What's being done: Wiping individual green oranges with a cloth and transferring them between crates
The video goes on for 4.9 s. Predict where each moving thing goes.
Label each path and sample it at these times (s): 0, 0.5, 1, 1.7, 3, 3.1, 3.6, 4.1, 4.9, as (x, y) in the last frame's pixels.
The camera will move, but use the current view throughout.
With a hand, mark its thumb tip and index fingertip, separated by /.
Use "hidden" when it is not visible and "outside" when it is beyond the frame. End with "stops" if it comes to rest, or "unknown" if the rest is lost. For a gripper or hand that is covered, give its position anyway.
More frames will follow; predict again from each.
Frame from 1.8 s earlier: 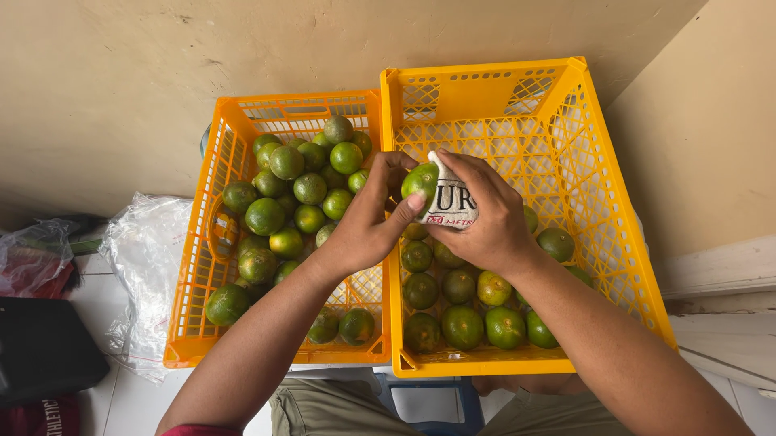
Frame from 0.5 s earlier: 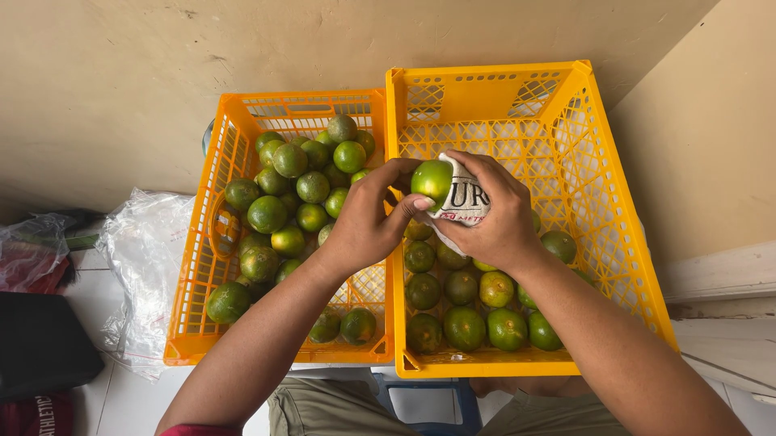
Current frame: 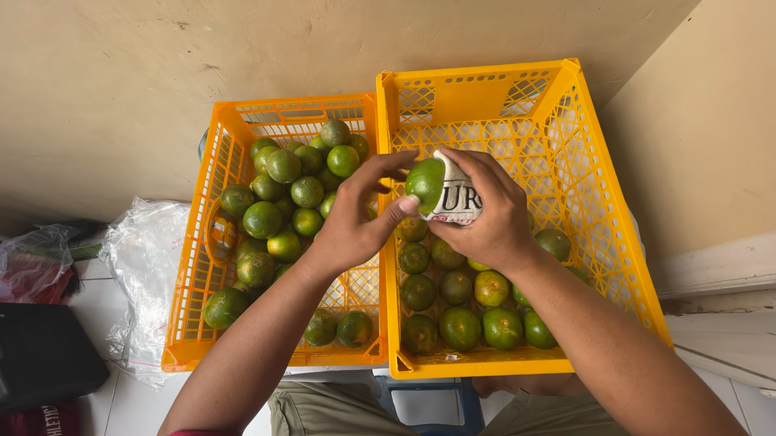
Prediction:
green orange: (426, 184) (423, 196) (423, 194) (425, 193) (423, 199) (423, 201) (419, 197) (410, 180) (401, 181)
white printed cloth: (457, 196) (449, 206) (450, 207) (455, 215) (450, 211) (451, 214) (445, 222) (427, 194) (417, 172)
left hand: (419, 200)/(416, 154) (424, 218)/(427, 172) (426, 211)/(411, 168) (422, 212)/(425, 157) (424, 221)/(426, 178) (423, 222)/(429, 175) (418, 196)/(428, 173) (402, 182)/(406, 162) (405, 181)/(403, 164)
right hand: (423, 207)/(445, 145) (428, 223)/(430, 167) (425, 223)/(429, 169) (431, 230)/(428, 188) (430, 230)/(425, 171) (426, 232)/(422, 175) (417, 242)/(436, 158) (437, 195)/(426, 139) (415, 210)/(406, 167)

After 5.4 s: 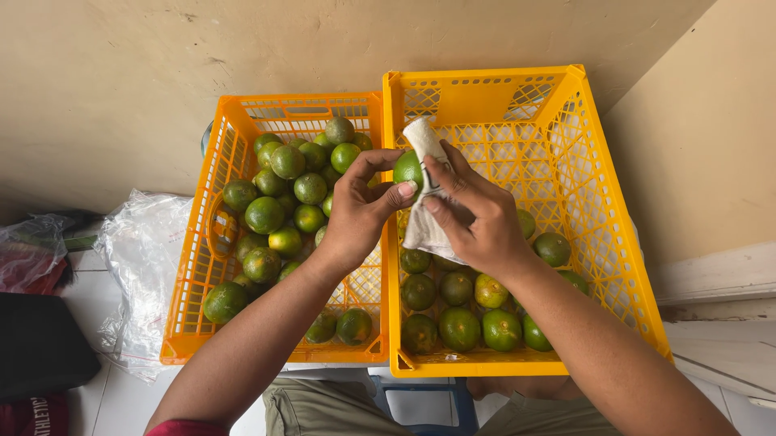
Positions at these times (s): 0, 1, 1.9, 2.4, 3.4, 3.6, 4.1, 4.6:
green orange: (410, 173) (415, 180) (405, 165) (397, 160) (390, 153) (374, 143) (339, 137) (351, 141)
white printed cloth: (428, 194) (434, 203) (428, 181) (423, 178) (448, 173) (465, 178) (429, 112) (386, 194)
left hand: (410, 182)/(402, 156) (417, 191)/(420, 153) (407, 183)/(393, 145) (379, 168)/(391, 140) (372, 162)/(378, 140) (355, 154)/(360, 133) (313, 151)/(314, 128) (329, 155)/(333, 121)
right hand: (435, 198)/(425, 155) (446, 196)/(436, 173) (415, 238)/(431, 140) (440, 226)/(418, 148) (471, 198)/(476, 145) (474, 181)/(462, 158) (472, 165)/(443, 140) (419, 236)/(390, 216)

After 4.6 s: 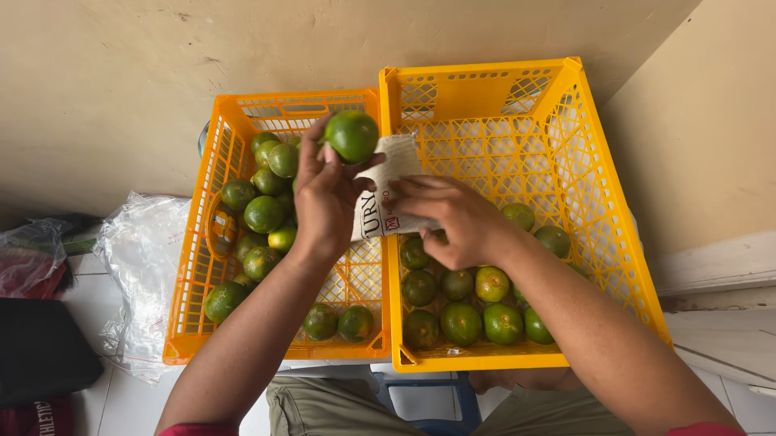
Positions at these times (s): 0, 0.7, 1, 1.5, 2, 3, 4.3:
green orange: (352, 136) (423, 176) (436, 176) (513, 184) (543, 200) (548, 214) (541, 209)
left hand: (329, 150)/(333, 116) (400, 179)/(412, 152) (418, 184)/(417, 155) (496, 225)/(496, 204) (509, 252)/(501, 209) stops
right hand: (421, 230)/(391, 211) (436, 175)/(432, 150) (438, 174)/(436, 151) (511, 185)/(505, 161) (547, 198)/(538, 188) (539, 205)/(535, 198) (550, 216)/(533, 193)

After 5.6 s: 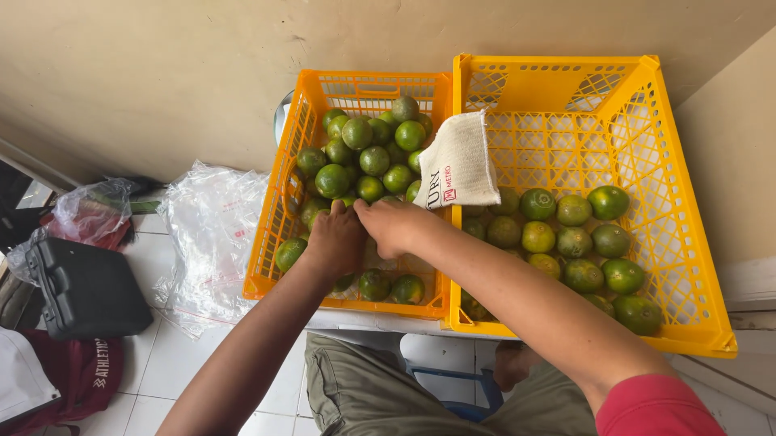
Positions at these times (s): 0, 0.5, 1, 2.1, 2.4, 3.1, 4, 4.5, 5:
white printed cloth: (458, 163) (433, 145) (523, 95) (535, 157) (507, 148) (524, 172) (520, 168) stops
green orange: hidden (393, 180) (492, 104) (517, 144) (489, 136) (515, 140) (504, 140) (496, 140) (496, 133)
left hand: (361, 252)/(358, 229) (409, 195)/(386, 162) (507, 118)/(493, 90) (527, 173)/(505, 126) (492, 142)/(486, 112) (506, 154)/(507, 118) (501, 150)/(503, 115) (477, 137)/(489, 118) (478, 141)/(485, 118)
right hand: (390, 243)/(363, 199) (449, 163)/(437, 150) (543, 133)/(524, 104) (561, 137)/(550, 95) (518, 156)/(512, 113) (553, 140)/(541, 103) (526, 156)/(527, 113) stops

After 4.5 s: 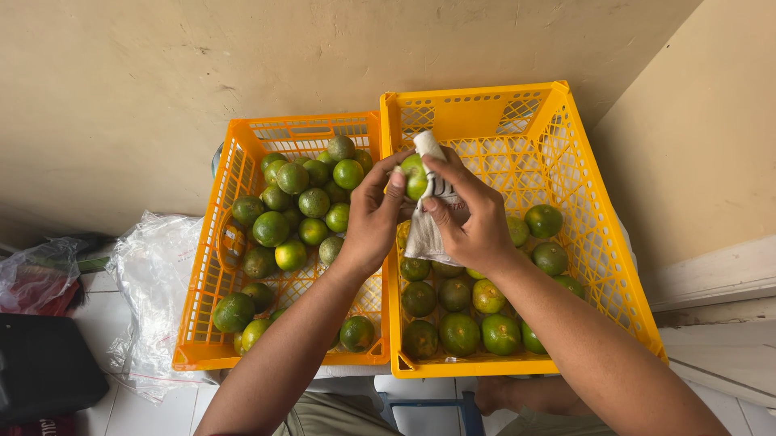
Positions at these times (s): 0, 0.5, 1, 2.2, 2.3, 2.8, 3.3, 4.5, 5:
left hand: (396, 175)/(407, 155) (398, 179)/(405, 154) (399, 177)/(407, 153) (394, 176)/(405, 156) (411, 178)/(413, 150) (395, 171)/(412, 157) (405, 177)/(414, 154) (422, 192)/(404, 142) (416, 186)/(402, 150)
right hand: (431, 193)/(425, 152) (433, 192)/(429, 151) (428, 191)/(426, 149) (423, 192)/(413, 158) (435, 188)/(431, 144) (430, 194)/(431, 151) (434, 190)/(432, 151) (455, 177)/(442, 138) (442, 184)/(429, 149)

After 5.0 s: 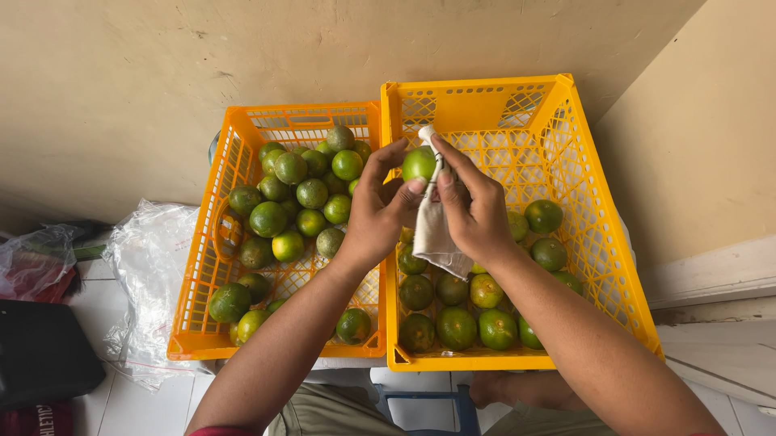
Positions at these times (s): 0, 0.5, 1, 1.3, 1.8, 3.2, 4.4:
left hand: (416, 178)/(403, 141) (419, 182)/(401, 139) (419, 182)/(413, 134) (421, 181)/(409, 132) (408, 171)/(409, 146) (398, 167)/(411, 153) (399, 166)/(409, 148)
right hand: (444, 176)/(431, 140) (454, 174)/(439, 137) (439, 180)/(427, 142) (438, 181)/(432, 141) (436, 182)/(425, 142) (427, 187)/(422, 139) (426, 186)/(427, 139)

